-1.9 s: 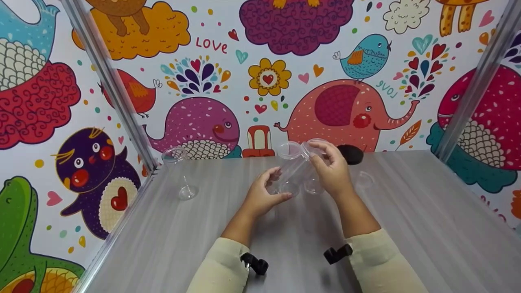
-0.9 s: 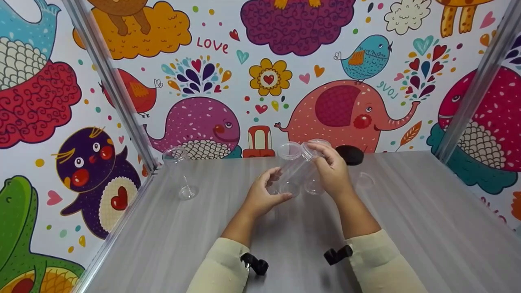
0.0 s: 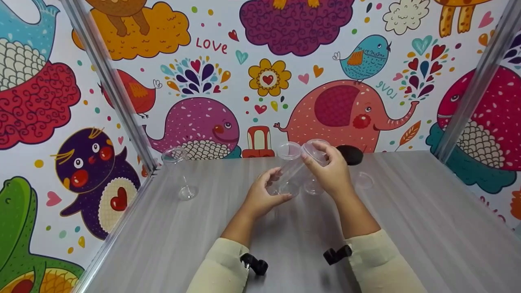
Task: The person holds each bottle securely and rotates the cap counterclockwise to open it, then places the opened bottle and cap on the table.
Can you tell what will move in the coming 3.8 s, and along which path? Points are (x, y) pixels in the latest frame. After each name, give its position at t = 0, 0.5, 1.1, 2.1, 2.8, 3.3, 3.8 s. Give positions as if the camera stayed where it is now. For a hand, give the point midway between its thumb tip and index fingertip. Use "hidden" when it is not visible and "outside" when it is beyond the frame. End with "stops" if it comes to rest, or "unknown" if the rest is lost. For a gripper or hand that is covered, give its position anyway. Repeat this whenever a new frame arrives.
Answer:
clear plastic bottle: (291, 173) (287, 171) (256, 164) (213, 170) stops
clear screw cap: (313, 152) (319, 151) (342, 151) (386, 160) (388, 178) stops
left hand: (287, 185) (283, 183) (254, 177) (214, 184) (209, 183) stops
right hand: (307, 153) (314, 150) (344, 145) (392, 159) (393, 178) (391, 183) (391, 183)

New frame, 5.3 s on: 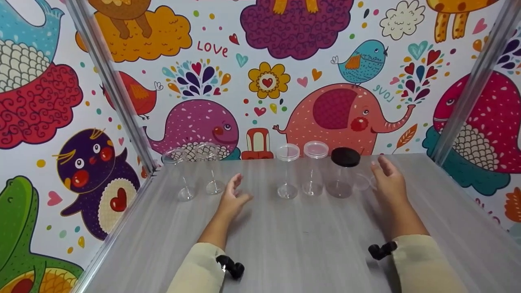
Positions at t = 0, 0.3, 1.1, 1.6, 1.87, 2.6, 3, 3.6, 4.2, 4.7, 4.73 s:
clear screw cap: (287, 151) (287, 151) (288, 152) (289, 148) (300, 149) (313, 147) (316, 149) stops
left hand: (245, 188) (260, 189) (284, 183) (284, 181) (285, 180) (287, 176) (291, 177) stops
right hand: (378, 161) (371, 156) (358, 149) (348, 148) (337, 149) (317, 150) stops

